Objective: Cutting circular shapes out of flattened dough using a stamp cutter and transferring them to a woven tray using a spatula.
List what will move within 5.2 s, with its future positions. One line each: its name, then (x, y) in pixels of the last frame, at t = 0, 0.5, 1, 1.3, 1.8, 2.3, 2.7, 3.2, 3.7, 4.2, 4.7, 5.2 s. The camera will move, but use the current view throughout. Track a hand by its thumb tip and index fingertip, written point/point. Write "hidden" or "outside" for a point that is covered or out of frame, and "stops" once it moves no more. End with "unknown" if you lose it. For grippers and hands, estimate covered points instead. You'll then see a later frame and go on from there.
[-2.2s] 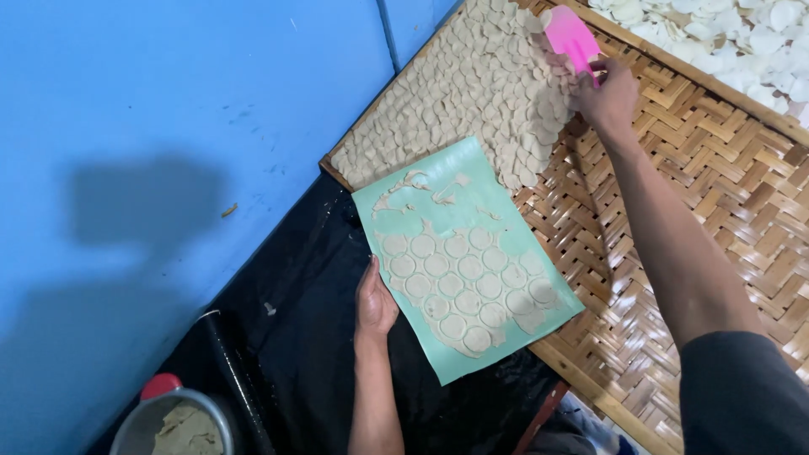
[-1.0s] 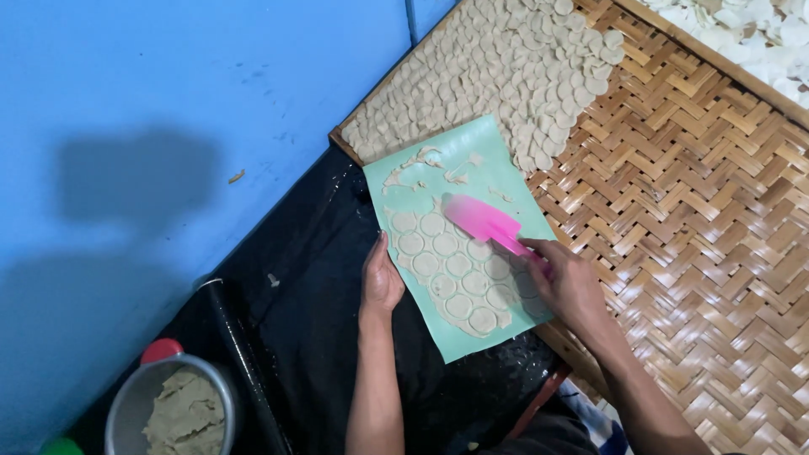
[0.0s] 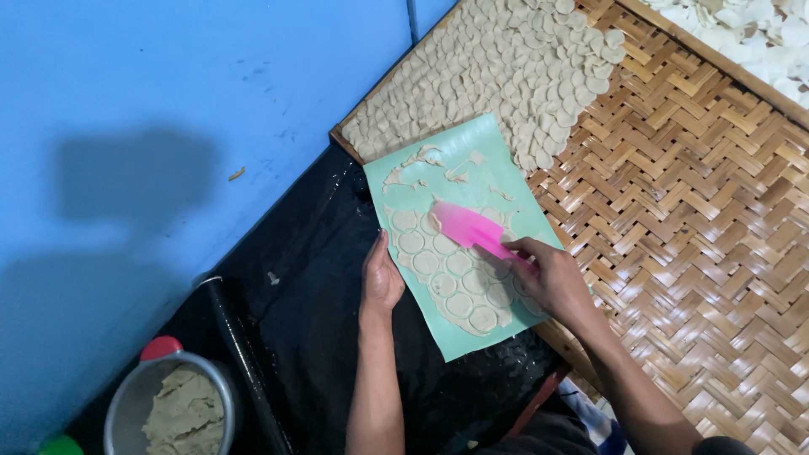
pink spatula: (475, 230) (500, 184) (618, 29) (614, 22) (603, 17) (468, 217) (458, 231) (465, 211) (461, 220) (446, 226) (532, 151) (619, 35)
round dough piece: (432, 222) (462, 162) (589, 1) outside hidden hidden hidden hidden hidden hidden hidden hidden
round dough piece: (404, 220) (404, 220) (404, 220) (404, 220) (404, 220) (404, 220) (404, 220) (404, 220) (404, 220) (406, 218) (503, 125) (594, 9)
right hand: (513, 262)/(509, 246) (530, 231)/(523, 218) (625, 69)/(635, 59) (619, 56)/(629, 45) (618, 69)/(619, 50) (508, 255)/(503, 232) (498, 266)/(492, 245) (504, 251)/(496, 227) (497, 256)/(493, 237) (479, 255)/(477, 240) (556, 196)/(554, 187) (626, 75)/(634, 67)

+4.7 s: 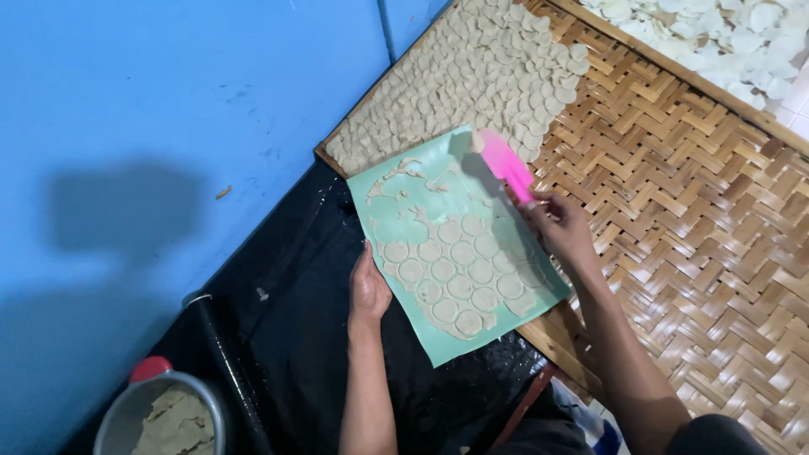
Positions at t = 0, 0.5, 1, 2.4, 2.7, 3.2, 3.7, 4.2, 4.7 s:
pink spatula: (507, 164) (582, 53) (585, 42) (449, 246) (440, 249) (433, 258) (449, 227) (546, 154) (596, 48)
round dough piece: (478, 140) (557, 30) (554, 28) hidden hidden hidden hidden hidden hidden
round dough piece: (396, 252) (396, 252) (396, 252) (396, 252) (396, 252) (395, 254) (415, 210) (514, 127) (565, 25)
right hand: (531, 207)/(529, 198) (591, 90)/(598, 83) (594, 71)/(603, 60) (491, 272)/(486, 255) (480, 279)/(480, 264) (470, 286)/(466, 269) (484, 263)/(485, 251) (566, 198)/(571, 187) (605, 84)/(613, 74)

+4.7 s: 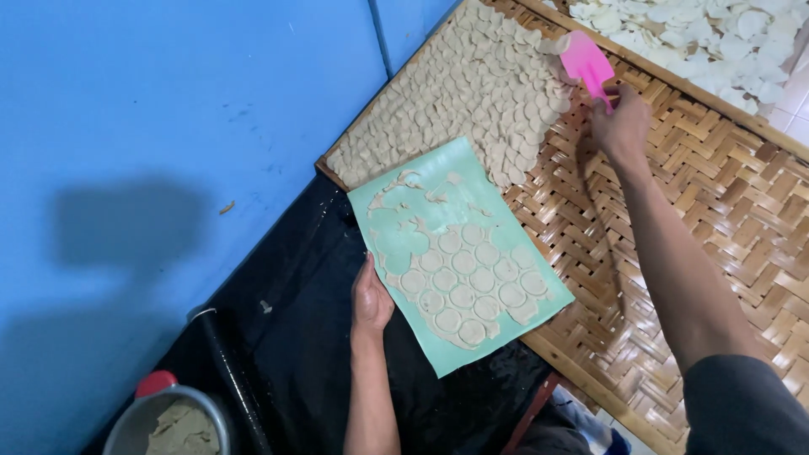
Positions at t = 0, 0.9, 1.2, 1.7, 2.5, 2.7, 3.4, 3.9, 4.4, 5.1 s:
pink spatula: (590, 66) (594, 73) (491, 208) (548, 226) (454, 342) (496, 269) (555, 168) (522, 200) (502, 274) (496, 275)
green plastic sheet with cut dough: (455, 255) (457, 256) (454, 259) (452, 260) (392, 215) (374, 214) (442, 300) (429, 302) (411, 296) (410, 293)
round dough piece: (413, 282) (413, 282) (413, 282) (413, 282) (381, 271) (378, 266) (508, 283) (472, 278) (453, 266) (452, 266)
round dough piece: (431, 302) (431, 302) (431, 302) (431, 302) (414, 278) (410, 262) (501, 252) (461, 254) (437, 244) (437, 244)
round dough piece: (447, 321) (447, 321) (447, 321) (447, 321) (445, 281) (443, 256) (496, 225) (452, 231) (425, 223) (425, 223)
round dough piece: (445, 279) (445, 279) (445, 279) (445, 279) (411, 245) (400, 232) (475, 260) (446, 269) (423, 260) (423, 260)
round dough piece: (464, 262) (464, 262) (464, 262) (464, 262) (414, 218) (393, 208) (442, 264) (421, 281) (400, 274) (400, 274)
left hand: (368, 254)/(385, 240) (369, 257)/(385, 243) (370, 259)/(386, 244) (366, 278)/(387, 260) (321, 289)/(337, 259) (323, 301)/(335, 278) (334, 313)/(377, 299) (349, 288)/(367, 273) (328, 290)/(343, 269) (327, 290)/(344, 268)
right hand: (601, 100)/(608, 91) (610, 121)/(616, 97) (526, 243)/(526, 224) (550, 276)/(560, 266) (437, 339)/(438, 338) (439, 304)/(439, 326) (532, 229)/(525, 241) (515, 238)/(520, 228) (533, 316)/(536, 299) (529, 314)/(533, 300)

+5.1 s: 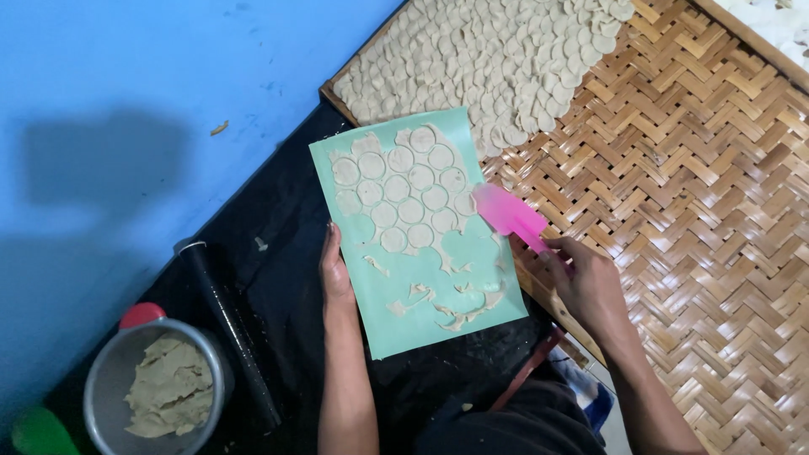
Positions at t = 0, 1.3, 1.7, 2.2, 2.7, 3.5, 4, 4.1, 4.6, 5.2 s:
pink spatula: (512, 216) (647, 38) outside outside (495, 179) (502, 193) (485, 194) (485, 191) (495, 183) (651, 25)
round dough piece: (466, 203) (625, 0) outside outside hidden hidden hidden hidden hidden hidden
round dough piece: (453, 179) (453, 179) (453, 179) (453, 179) (453, 179) (453, 179) (451, 175) (453, 169) (467, 156) outside
right hand: (544, 256)/(548, 244) (640, 82)/(651, 79) (639, 34)/(649, 31) (657, 55)/(664, 13) (530, 220)/(528, 198) (530, 230)/(530, 210) (518, 234)/(515, 219) (520, 232)/(513, 218) (528, 223)/(518, 215) (646, 68)/(659, 61)

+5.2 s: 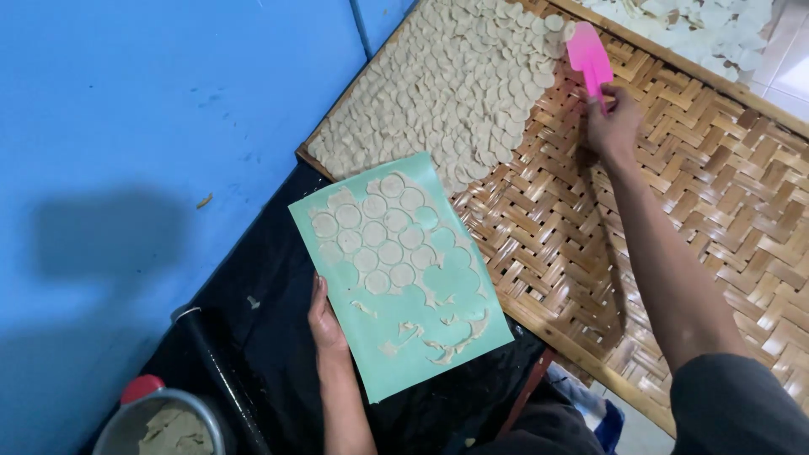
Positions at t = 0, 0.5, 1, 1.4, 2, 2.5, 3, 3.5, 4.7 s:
pink spatula: (590, 58) (589, 53) (570, 77) (462, 205) (457, 206) (448, 212) (491, 170) (597, 65) (460, 225)
round dough piece: (411, 198) (411, 198) (411, 198) (411, 198) (411, 198) (411, 195) (462, 146) (574, 35) hidden
right hand: (593, 96)/(604, 89) (594, 83)/(603, 72) (582, 127)/(590, 105) (498, 240)/(495, 222) (488, 238)/(486, 220) (479, 245)/(476, 232) (516, 213)/(515, 200) (599, 102)/(609, 95) (495, 252)/(491, 233)

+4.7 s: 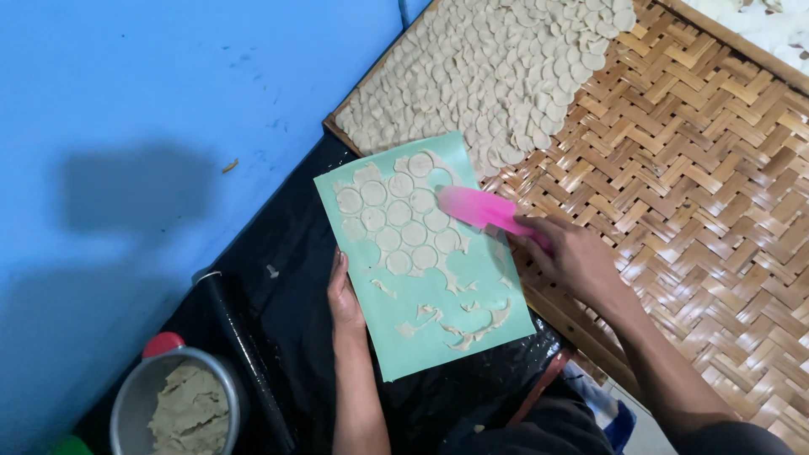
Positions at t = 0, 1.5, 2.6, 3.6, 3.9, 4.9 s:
pink spatula: (485, 211) (480, 221) (636, 85) (621, 73) (474, 198) (461, 228)
round dough piece: (436, 220) (436, 220) (610, 53) hidden hidden hidden
right hand: (520, 241)/(517, 222) (514, 249)/(514, 231) (632, 131)/(644, 122) (629, 128)/(639, 108) (518, 228)/(511, 208) (503, 256)/(497, 240)

